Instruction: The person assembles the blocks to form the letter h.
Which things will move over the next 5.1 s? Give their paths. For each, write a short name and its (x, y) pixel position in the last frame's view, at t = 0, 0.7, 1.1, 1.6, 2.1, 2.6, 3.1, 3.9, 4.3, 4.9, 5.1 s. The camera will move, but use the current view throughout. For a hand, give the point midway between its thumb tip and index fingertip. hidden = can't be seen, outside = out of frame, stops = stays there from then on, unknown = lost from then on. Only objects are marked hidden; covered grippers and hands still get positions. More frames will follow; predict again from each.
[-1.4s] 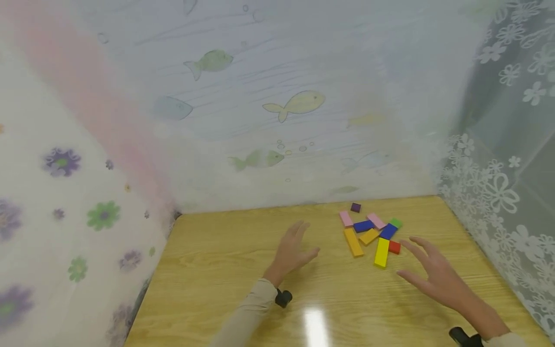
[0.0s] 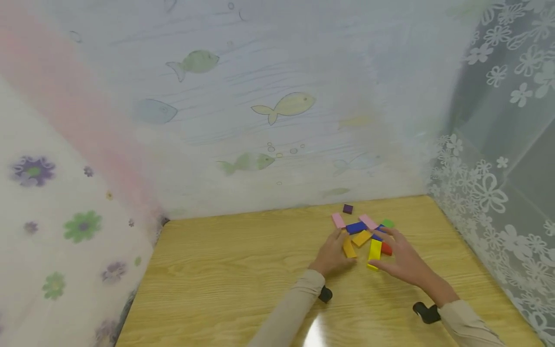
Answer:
long orange block: (349, 248) (345, 253) (338, 264) (314, 277) (286, 297) (268, 310) (264, 314) stops
yellow block: (375, 254) (375, 252) (374, 254) (374, 256) (374, 256) (375, 256) (375, 255) (375, 252) (366, 249) (346, 245) (339, 246)
left hand: (350, 246) (346, 254) (340, 268) (316, 281) (290, 301) (271, 315) (268, 319) stops
right hand: (368, 246) (363, 247) (366, 252) (365, 256) (366, 257) (366, 256) (366, 256) (367, 252) (358, 251) (338, 249) (332, 249)

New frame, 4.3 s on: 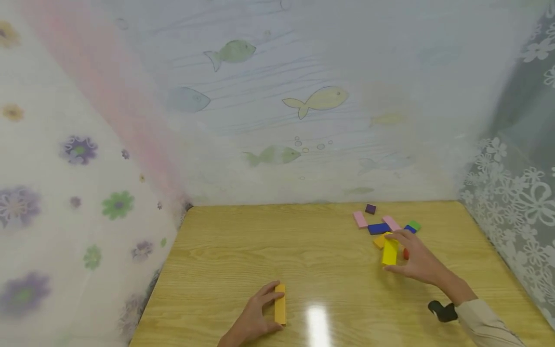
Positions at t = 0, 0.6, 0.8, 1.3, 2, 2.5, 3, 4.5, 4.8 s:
yellow block: (390, 252) (369, 246) (363, 246) (349, 245) (325, 249) (313, 252) (302, 252) (282, 267) (281, 266)
right hand: (381, 252) (361, 249) (355, 249) (341, 249) (318, 253) (306, 255) (295, 256) (276, 267) (274, 269)

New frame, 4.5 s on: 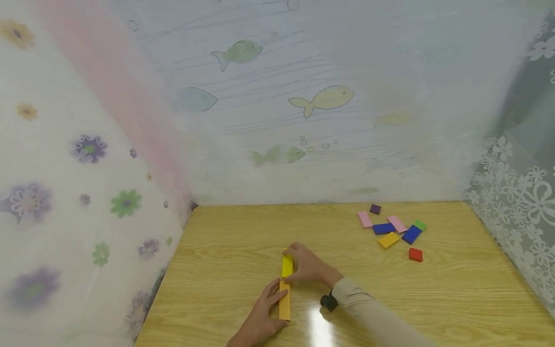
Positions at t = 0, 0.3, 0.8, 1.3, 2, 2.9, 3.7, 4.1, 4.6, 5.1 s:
left hand: (287, 305) (286, 305) (287, 305) (286, 302) (286, 279) stops
right hand: (280, 266) (279, 268) (279, 268) (279, 267) (296, 250) (329, 239) (349, 234) (357, 232) (369, 231) (375, 234)

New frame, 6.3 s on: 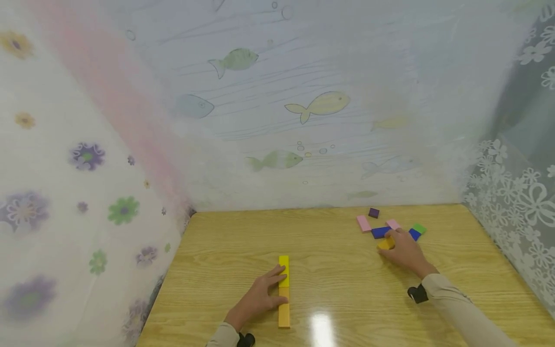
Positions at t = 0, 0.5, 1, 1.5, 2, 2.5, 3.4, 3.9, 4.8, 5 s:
short orange block: (386, 244) (380, 237) (363, 235) (348, 233) (338, 233) (325, 234) (301, 236) (293, 238) (283, 247) (282, 247)
right hand: (379, 244) (372, 238) (357, 234) (342, 233) (332, 234) (319, 235) (295, 238) (288, 239) (279, 247) (278, 248)

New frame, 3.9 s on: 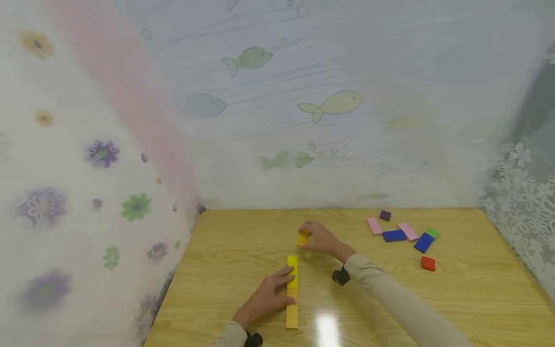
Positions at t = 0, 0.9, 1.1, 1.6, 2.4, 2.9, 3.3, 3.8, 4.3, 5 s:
short orange block: (303, 239) (292, 247) stops
right hand: (297, 240) (288, 247) (287, 248) (287, 250) (292, 242) (305, 231) (324, 226) (338, 223) (356, 226) (374, 231)

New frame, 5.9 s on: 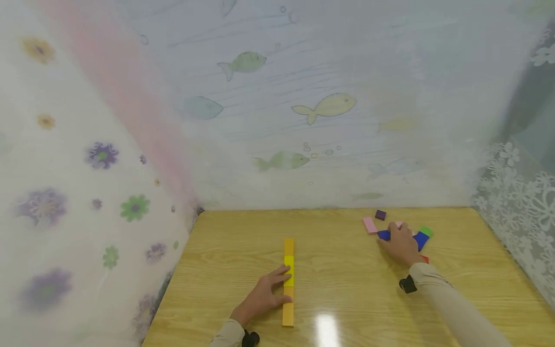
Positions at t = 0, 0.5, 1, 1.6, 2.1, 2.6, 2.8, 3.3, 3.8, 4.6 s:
blue block: (385, 234) (385, 234) (385, 236) (377, 229) (362, 222) (347, 221) (340, 221) (323, 221) (311, 225) (296, 226)
right hand: (380, 236) (381, 235) (381, 236) (372, 228) (357, 222) (342, 221) (335, 221) (320, 222) (309, 226) (295, 228)

